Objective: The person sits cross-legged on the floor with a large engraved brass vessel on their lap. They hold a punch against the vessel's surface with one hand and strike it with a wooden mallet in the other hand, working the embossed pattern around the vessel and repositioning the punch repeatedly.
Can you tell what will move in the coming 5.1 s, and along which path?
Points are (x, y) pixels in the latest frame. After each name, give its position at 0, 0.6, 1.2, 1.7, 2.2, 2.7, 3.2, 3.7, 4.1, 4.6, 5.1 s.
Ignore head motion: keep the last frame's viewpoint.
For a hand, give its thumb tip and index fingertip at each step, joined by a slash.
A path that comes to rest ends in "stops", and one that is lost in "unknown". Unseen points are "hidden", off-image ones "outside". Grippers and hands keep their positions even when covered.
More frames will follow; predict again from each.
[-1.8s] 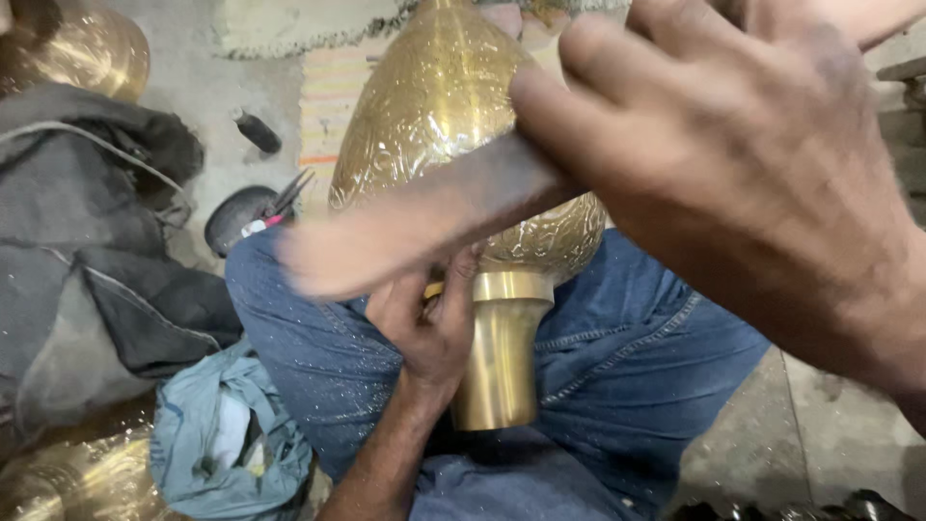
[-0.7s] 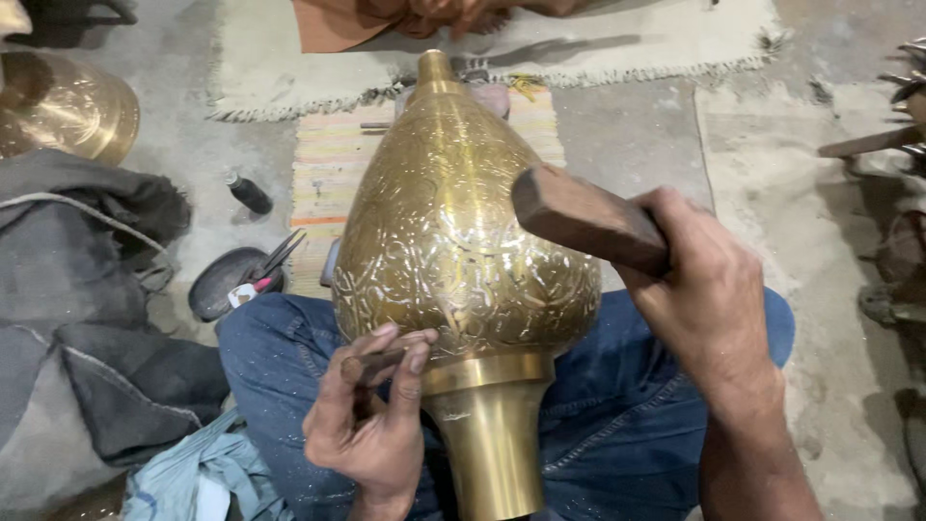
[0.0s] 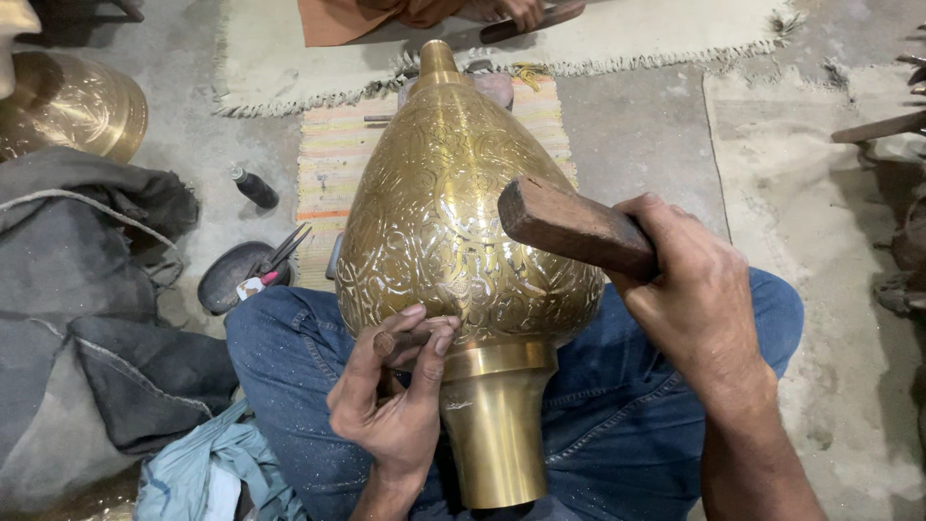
wooden mallet: (600, 236) (616, 212) (623, 223) (637, 215) (647, 208) (645, 205) (675, 190) (686, 175) (638, 210) (638, 208) (642, 203)
metal punch: (408, 340) (515, 264) (524, 268) (529, 264) (534, 261) (536, 258) (538, 254) (537, 250) (534, 259) (536, 257) (540, 252)
left hand: (435, 331)/(412, 310) (520, 292)/(520, 254) (529, 295)/(532, 257) (523, 293)/(528, 246) (528, 295)/(536, 253) (532, 290)/(535, 243) (530, 292)/(539, 247) (530, 286)/(535, 240) (534, 288)/(524, 254) (533, 288)/(534, 257) (532, 292)/(535, 241)
right hand: (611, 256)/(622, 214) (632, 243)/(641, 197) (649, 221)/(659, 194) (649, 204)/(667, 188) (649, 213)/(673, 184) (653, 197)/(673, 186) (656, 217)/(678, 174) (655, 203)/(689, 177) (676, 210)/(677, 183) (668, 215)/(671, 191) (675, 211)/(682, 175)

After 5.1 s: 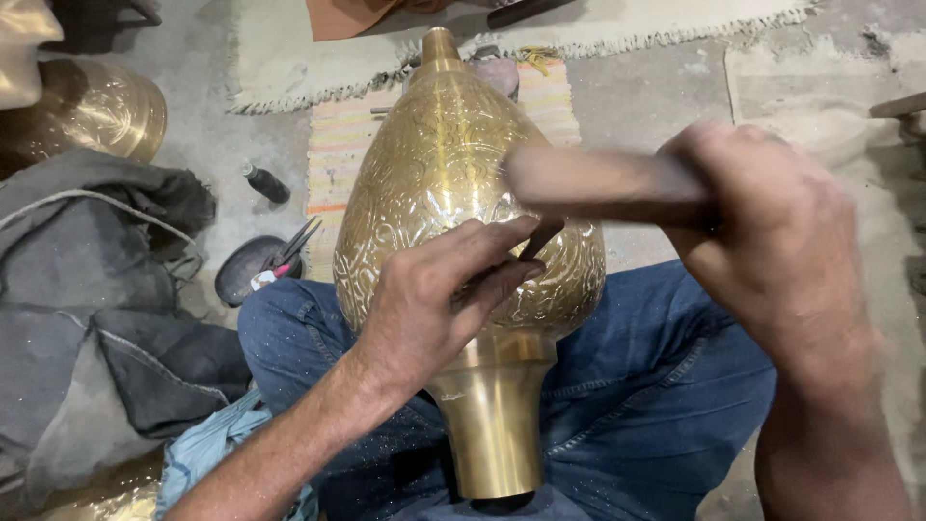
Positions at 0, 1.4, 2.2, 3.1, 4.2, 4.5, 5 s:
wooden mallet: (644, 188) (648, 204) (642, 208) (586, 214) (531, 241) (534, 220) (574, 227)
metal punch: (535, 242) (525, 256) (509, 240) (452, 304) (458, 291) (460, 288) hidden
left hand: (528, 282)/(530, 230) (523, 287)/(515, 247) (511, 265)/(507, 223) (480, 287)/(454, 272) (478, 294)/(453, 286) (482, 288)/(456, 269) (482, 291)/(461, 287)
right hand: (680, 196)/(685, 157) (684, 216)/(696, 191) (671, 222)/(684, 192) (648, 190)/(661, 167) (606, 222)/(615, 185) (593, 178)/(569, 136) (626, 190)/(631, 166)

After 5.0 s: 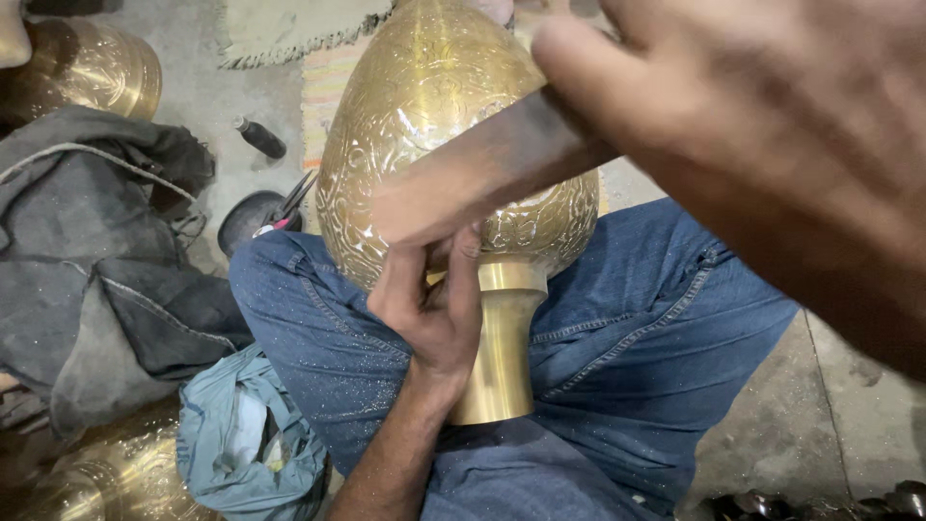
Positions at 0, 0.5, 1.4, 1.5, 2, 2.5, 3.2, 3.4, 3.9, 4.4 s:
wooden mallet: (550, 137) (549, 127) (512, 131) (546, 131) (525, 143) (510, 169) (609, 126) (605, 105) (558, 218) (512, 205)
left hand: (468, 226)/(447, 222) (467, 226)/(448, 210) (473, 225)/(451, 210) (472, 225)/(448, 213) (471, 232)/(447, 220) (474, 240)/(454, 233) (480, 228)/(453, 198) (486, 232)/(457, 204) (478, 258)/(456, 232) (492, 264)/(468, 233)
right hand: (604, 90)/(609, 61) (594, 94)/(580, 46) (599, 109)/(580, 62) (622, 118)/(611, 65) (573, 108)/(564, 47) (565, 122)/(558, 62) (622, 113)/(635, 94) (644, 95)/(659, 73) (633, 177)/(623, 127) (586, 197)/(582, 133)

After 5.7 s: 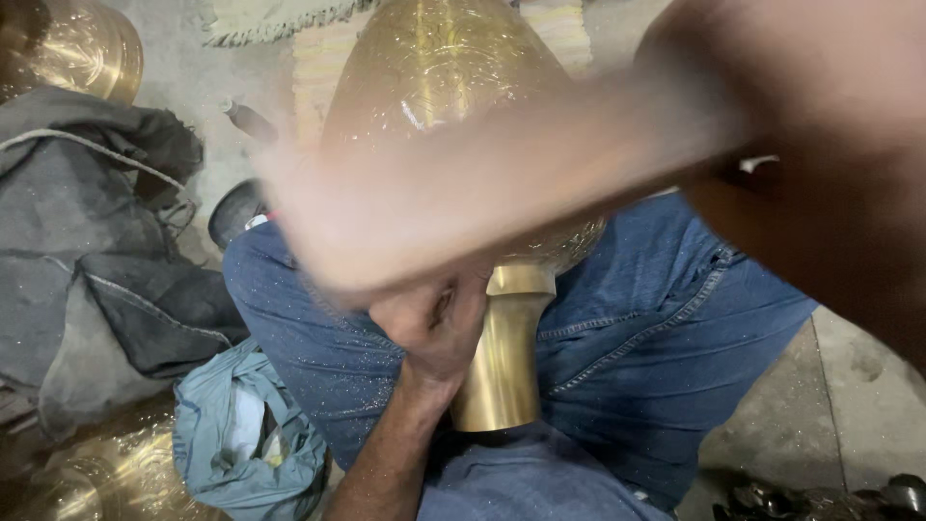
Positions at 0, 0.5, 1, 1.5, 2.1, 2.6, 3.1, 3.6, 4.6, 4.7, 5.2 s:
wooden mallet: (579, 152) (590, 156) (605, 201) (614, 190) (632, 216) (662, 116) (652, 111) (598, 172) (581, 197) (572, 195) (581, 184)
metal punch: hidden hidden hidden hidden hidden (329, 229) (460, 235) hidden hidden hidden hidden
left hand: (483, 241)/(461, 220) (484, 246)/(470, 239) (479, 262)/(470, 252) (486, 261)/(472, 252) (488, 261)/(474, 242) (353, 221)/(329, 195) (482, 230)/(449, 208) (478, 261)/(458, 252) (487, 263)/(468, 250) (488, 261)/(467, 249) (482, 255)/(468, 246)
right hand: (650, 122)/(651, 82) (600, 135)/(616, 117) (681, 159)/(673, 127) (686, 135)/(661, 108) (663, 162)/(662, 120) (692, 102)/(704, 88) (668, 119)/(665, 59) (625, 147)/(607, 89) (631, 155)/(649, 117) (616, 158)/(635, 120) (645, 130)/(629, 88)

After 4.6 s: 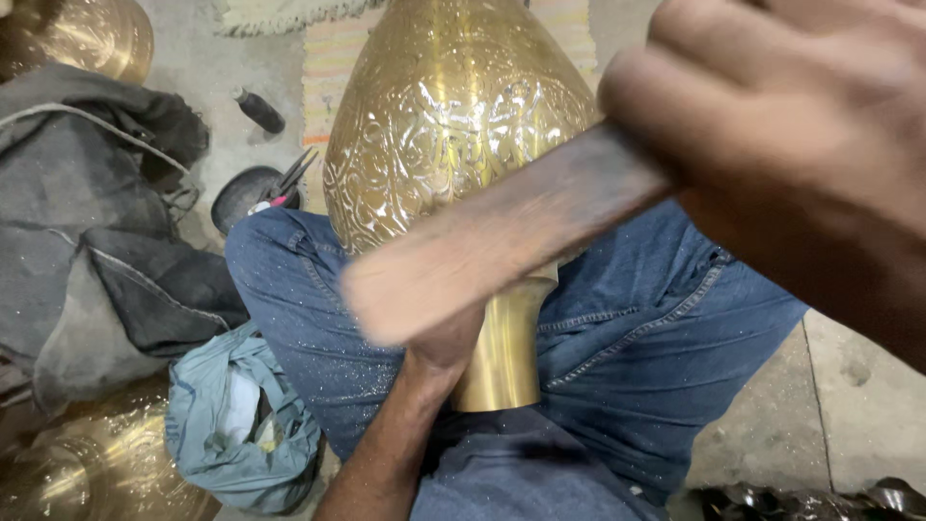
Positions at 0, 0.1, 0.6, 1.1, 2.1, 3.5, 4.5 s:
wooden mallet: (586, 184) (578, 181) (586, 171) (569, 200) (570, 183) (553, 204) (568, 193)
right hand: (636, 144)/(654, 107) (621, 147)/(641, 110) (649, 122)/(636, 78) (576, 106)/(571, 76) (614, 120)/(584, 70) (653, 183)/(662, 130) (658, 168)/(648, 127)

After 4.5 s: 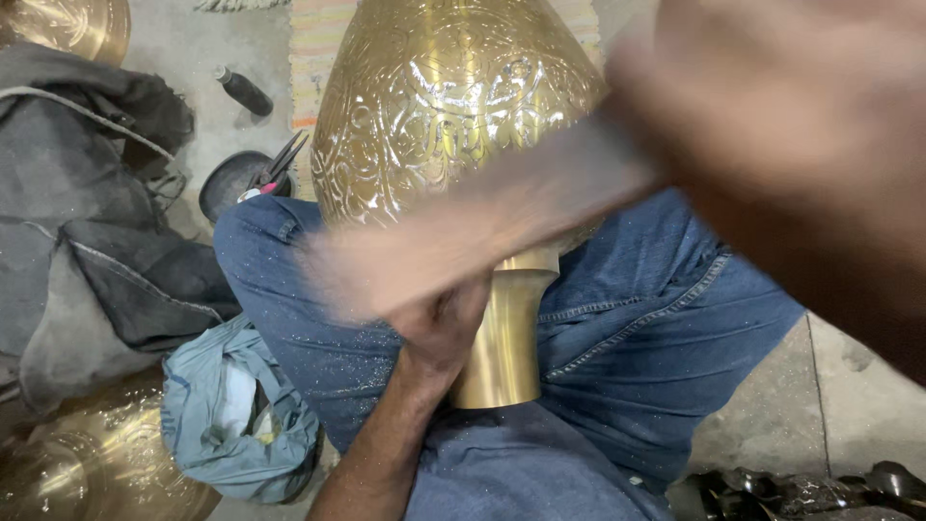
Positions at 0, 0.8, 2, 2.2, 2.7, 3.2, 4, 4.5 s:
wooden mallet: (572, 181) (600, 169) (599, 212) (591, 189) (594, 203) (664, 106) (704, 188) (688, 192)
left hand: (471, 251)/(452, 229) (490, 247)/(473, 238) (472, 273)/(463, 243) (477, 270)/(461, 242) (486, 262)/(476, 244) (409, 213)/(367, 180) (503, 240)/(504, 202) (500, 239)/(499, 206)
right hand: (668, 153)/(659, 109) (605, 137)/(604, 85) (639, 162)/(606, 89) (666, 173)/(659, 111) (651, 170)/(650, 117) (672, 99)/(688, 69) (723, 160)/(728, 130) (735, 151)/(750, 142)

